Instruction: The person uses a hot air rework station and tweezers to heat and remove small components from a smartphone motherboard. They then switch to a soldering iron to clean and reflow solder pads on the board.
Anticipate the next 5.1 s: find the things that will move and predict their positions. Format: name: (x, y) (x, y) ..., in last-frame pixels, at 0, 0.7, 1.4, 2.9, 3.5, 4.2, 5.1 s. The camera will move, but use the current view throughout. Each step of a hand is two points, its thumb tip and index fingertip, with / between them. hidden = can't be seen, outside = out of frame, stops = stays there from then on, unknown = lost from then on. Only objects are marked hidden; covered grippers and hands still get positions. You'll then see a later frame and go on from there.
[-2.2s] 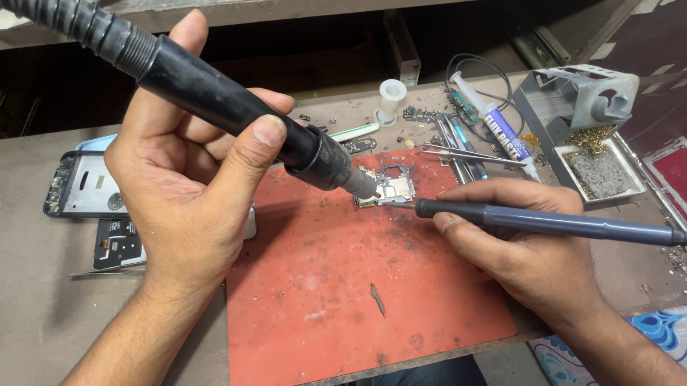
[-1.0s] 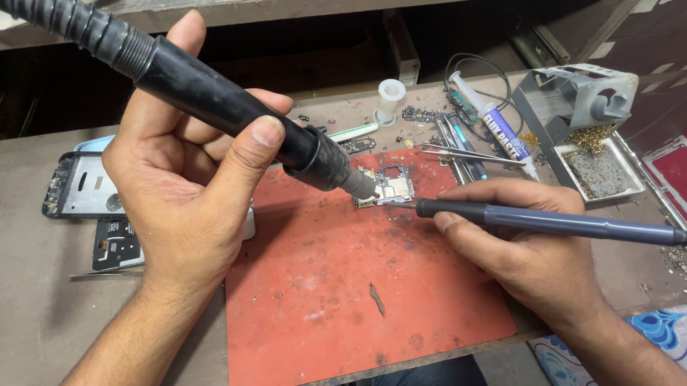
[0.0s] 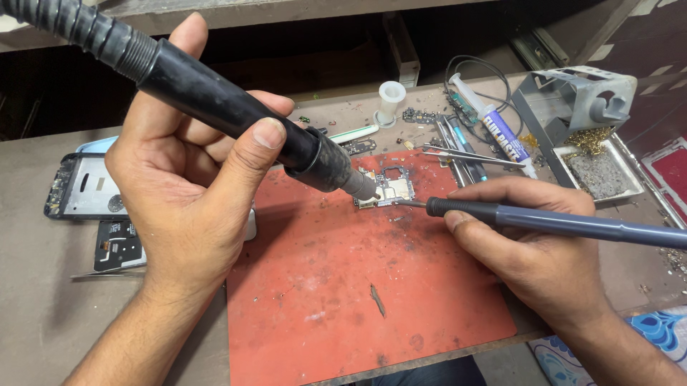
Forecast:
blue soldering iron: (544, 221) (538, 219) (537, 220) (533, 220) (537, 219) (545, 218) (582, 216)
right hand: (457, 219)/(450, 203) (452, 219)/(446, 204) (450, 219)/(445, 203) (444, 219)/(441, 201) (450, 217)/(447, 201) (460, 216)/(452, 202) (493, 203)/(490, 186)

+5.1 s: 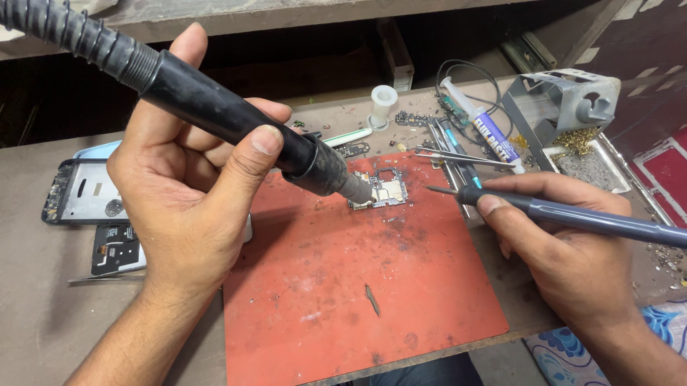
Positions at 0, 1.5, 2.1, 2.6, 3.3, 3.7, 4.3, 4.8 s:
blue soldering iron: (574, 216) outside (607, 193) (528, 208) (522, 213) stops
left hand: (269, 132)/(195, 39) (259, 125)/(181, 40) (258, 129)/(181, 40) (258, 134)/(180, 40) (262, 132)/(181, 37) stops
right hand: (488, 204)/(485, 187) (620, 136)/(621, 132) (506, 184)/(490, 174) (446, 210)/(436, 200) (437, 216)/(435, 202) (434, 217)/(432, 203) (432, 217)/(429, 204) (434, 214)/(433, 200)

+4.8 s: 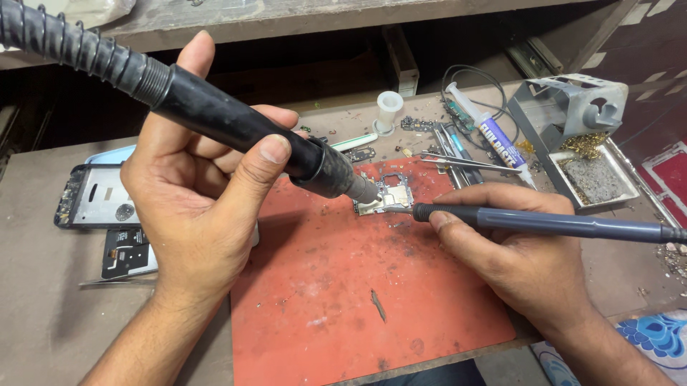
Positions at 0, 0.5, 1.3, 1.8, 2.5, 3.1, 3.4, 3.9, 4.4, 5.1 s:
black hot air gun: (248, 130) (248, 131) (249, 132) (240, 129) (256, 121) (300, 95) (281, 92) (243, 93) (218, 123) (239, 119)
blue soldering iron: (528, 221) (531, 223) (535, 226) (606, 202) outside outside outside (654, 119) stops
steel tweezers: (471, 163) (471, 163) (471, 163) (471, 163) (471, 163) (471, 163) (471, 163) (471, 163) (445, 146) (456, 199)
left hand: (278, 139)/(203, 47) (279, 140)/(201, 46) (279, 141)/(203, 50) (273, 140)/(193, 44) (280, 127)/(194, 32) (330, 106)/(253, 0) (312, 105)/outside (275, 98)/outside (242, 131)/(157, 35) (267, 129)/(190, 39)
right hand: (443, 220)/(442, 206) (444, 222)/(439, 208) (449, 222)/(445, 209) (523, 183)/(521, 165) outside (675, 83)/(673, 89) (625, 86)/(625, 90) (526, 155)/(535, 156) (453, 152)/(456, 149) (463, 204)/(453, 193)

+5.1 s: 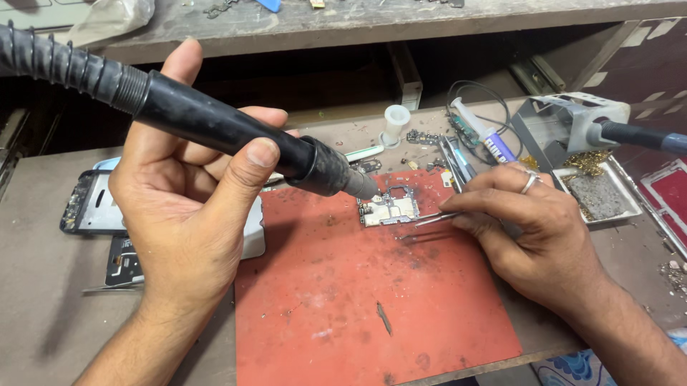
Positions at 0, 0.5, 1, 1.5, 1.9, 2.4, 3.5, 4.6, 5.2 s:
black hot air gun: (238, 131) (240, 134) (249, 139) (244, 138) (243, 139) (244, 141) (267, 140) (265, 144) (267, 146)
steel tweezers: (456, 214) (454, 219) (495, 187) (456, 222) (455, 221) (455, 221) (481, 173) (493, 191) (491, 192)
left hand: (266, 141)/(192, 51) (268, 144)/(197, 54) (277, 146)/(206, 59) (270, 149)/(202, 64) (270, 148)/(201, 62) (266, 149)/(202, 62) (291, 152)/(223, 59) (287, 156)/(224, 71) (286, 158)/(225, 75)
right hand: (463, 220)/(453, 209) (464, 220)/(454, 216) (490, 193)/(486, 180) (464, 225)/(456, 215) (465, 226)/(456, 216) (465, 226)/(456, 216) (476, 177)/(471, 166) (496, 197)/(490, 183) (491, 198)/(488, 186)

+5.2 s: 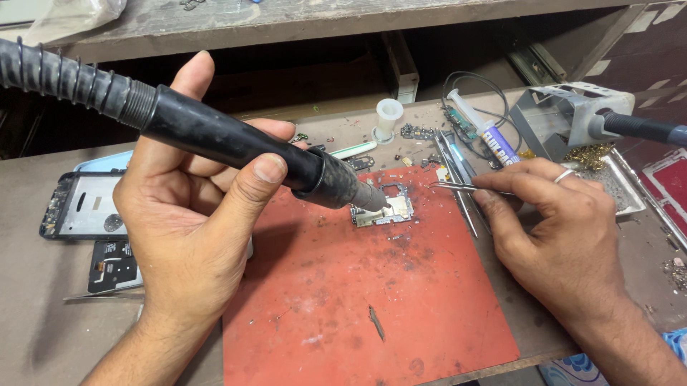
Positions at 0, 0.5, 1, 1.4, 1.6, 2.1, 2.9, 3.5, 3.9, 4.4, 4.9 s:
black hot air gun: (249, 148) (251, 150) (251, 149) (260, 149) (264, 153) (270, 154) (267, 154) (268, 156) (276, 157) (271, 157) (241, 142)
steel tweezers: (485, 190) (486, 191) (486, 190) (467, 201) (469, 202) (469, 202) (468, 201) (464, 202) (465, 203) (464, 203) (449, 212)
left hand: (270, 161)/(202, 74) (276, 157)/(208, 70) (273, 163)/(206, 73) (282, 161)/(218, 77) (290, 165)/(224, 77) (297, 166)/(222, 68) (294, 169)/(220, 74) (292, 171)/(217, 67) (301, 172)/(226, 68) (291, 177)/(221, 81) (265, 154)/(176, 61)
right hand: (486, 196)/(483, 183) (484, 195)/(482, 184) (487, 195)/(484, 183) (475, 205)/(473, 198) (476, 204)/(473, 198) (474, 203)/(473, 199) (475, 205)/(472, 198) (473, 209)/(472, 202) (471, 208)/(470, 202) (470, 210)/(469, 202) (458, 220)/(456, 212)

